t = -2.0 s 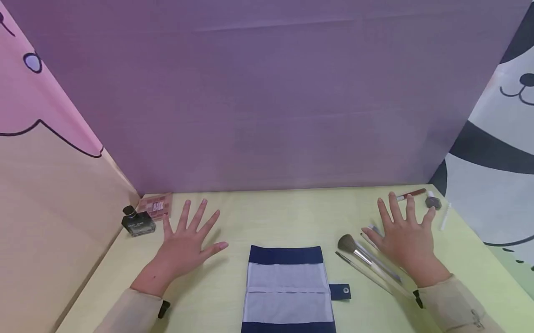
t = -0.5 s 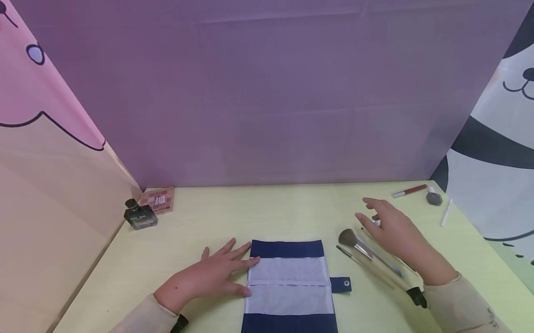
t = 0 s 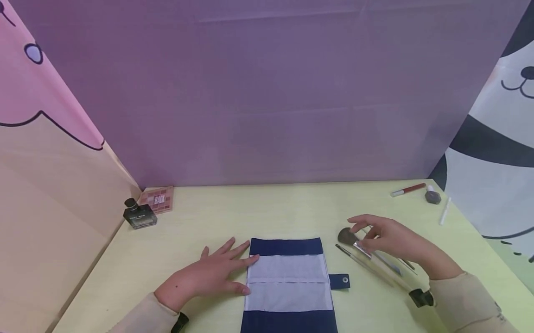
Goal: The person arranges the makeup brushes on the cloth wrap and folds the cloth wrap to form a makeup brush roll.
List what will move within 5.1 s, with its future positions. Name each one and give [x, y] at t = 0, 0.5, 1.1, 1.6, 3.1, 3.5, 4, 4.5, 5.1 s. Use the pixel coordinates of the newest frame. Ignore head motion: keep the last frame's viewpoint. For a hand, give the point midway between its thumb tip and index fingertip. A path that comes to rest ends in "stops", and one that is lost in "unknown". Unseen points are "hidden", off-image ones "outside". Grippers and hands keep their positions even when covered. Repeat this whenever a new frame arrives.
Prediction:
thin cream-handled brush with dark tip: [364, 265] [364, 265] [362, 267] [360, 267] [344, 252] [307, 236] [268, 236] [261, 238] [259, 253]
right hand: [342, 230] [340, 247] [337, 252] [335, 252] [323, 234] [293, 217] [260, 218] [254, 221] [249, 231]

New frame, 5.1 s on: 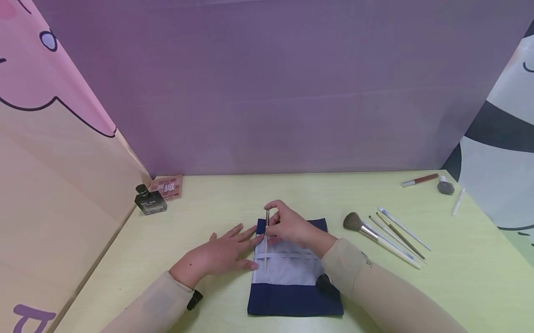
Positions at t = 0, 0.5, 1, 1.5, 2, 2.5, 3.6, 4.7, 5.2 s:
thin cream-handled brush with dark tip: [266, 240] [267, 253] [267, 265] stops
large powder brush with white handle: [380, 240] [380, 240] [380, 240] [380, 240] [380, 240] [380, 240] [380, 239] [372, 234] [359, 225]
right hand: [257, 219] [257, 230] [259, 244] [270, 230] [319, 209] [353, 214] [357, 233] [350, 225] [342, 215]

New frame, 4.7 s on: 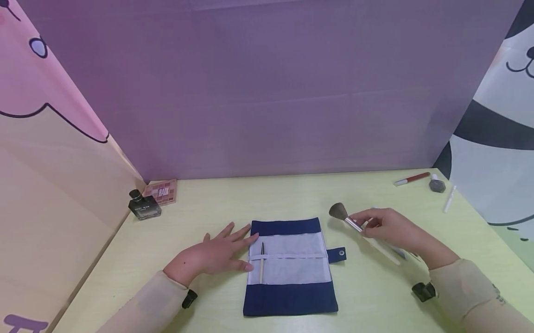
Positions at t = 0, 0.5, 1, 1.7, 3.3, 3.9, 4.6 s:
large powder brush with white handle: [364, 233] [351, 224] [327, 215] [290, 215] [278, 231] [276, 239] [277, 247]
right hand: [344, 225] [335, 215] [314, 207] [281, 204] [270, 219] [269, 223] [267, 228]

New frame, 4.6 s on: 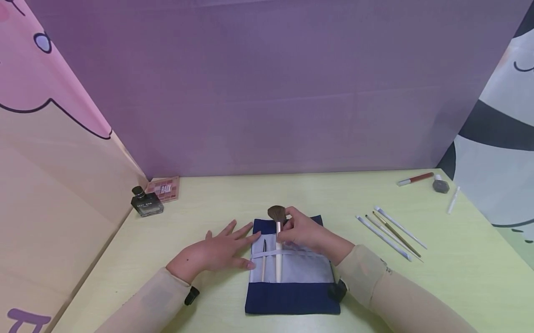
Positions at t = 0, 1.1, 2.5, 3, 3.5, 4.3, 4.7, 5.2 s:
large powder brush with white handle: [279, 246] [278, 255] stops
pale lavender double-ended brush: [384, 238] [384, 238] [384, 238] [384, 238] [383, 238] [379, 239] [377, 238] [369, 234]
right hand: [270, 226] [270, 234] [350, 206] [360, 217] [360, 223] [354, 227] [353, 225] [345, 217]

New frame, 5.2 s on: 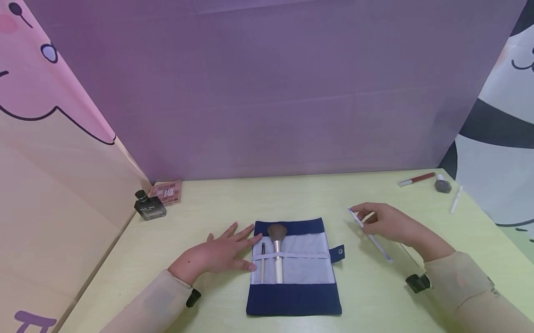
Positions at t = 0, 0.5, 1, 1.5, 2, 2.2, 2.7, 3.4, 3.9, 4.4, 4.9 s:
pale lavender double-ended brush: [370, 235] [353, 220] [320, 212] [300, 218] [294, 224] [293, 226] [294, 237] [293, 248] [293, 255] [293, 262] [294, 263]
right hand: [346, 218] [336, 202] [312, 197] [291, 201] [285, 208] [285, 210] [284, 219] [281, 224] [282, 232] [283, 241] [295, 220]

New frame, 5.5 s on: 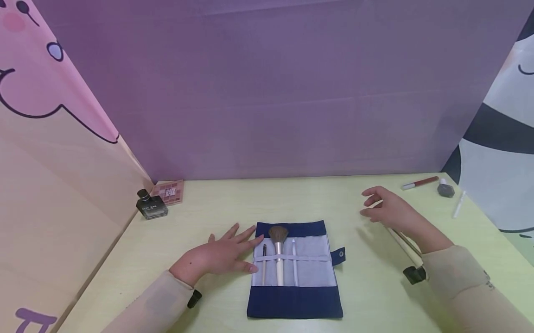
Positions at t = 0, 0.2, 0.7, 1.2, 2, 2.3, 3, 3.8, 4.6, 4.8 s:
slim white brush with small dark tip: [399, 242] [399, 242] [397, 242] [394, 241] [391, 242] [391, 241] [383, 238] [347, 213] [311, 220] [307, 224]
right hand: [350, 202] [364, 204] [372, 217] [367, 221] [360, 227] [360, 227] [353, 218] [332, 191] [304, 198] [300, 201]

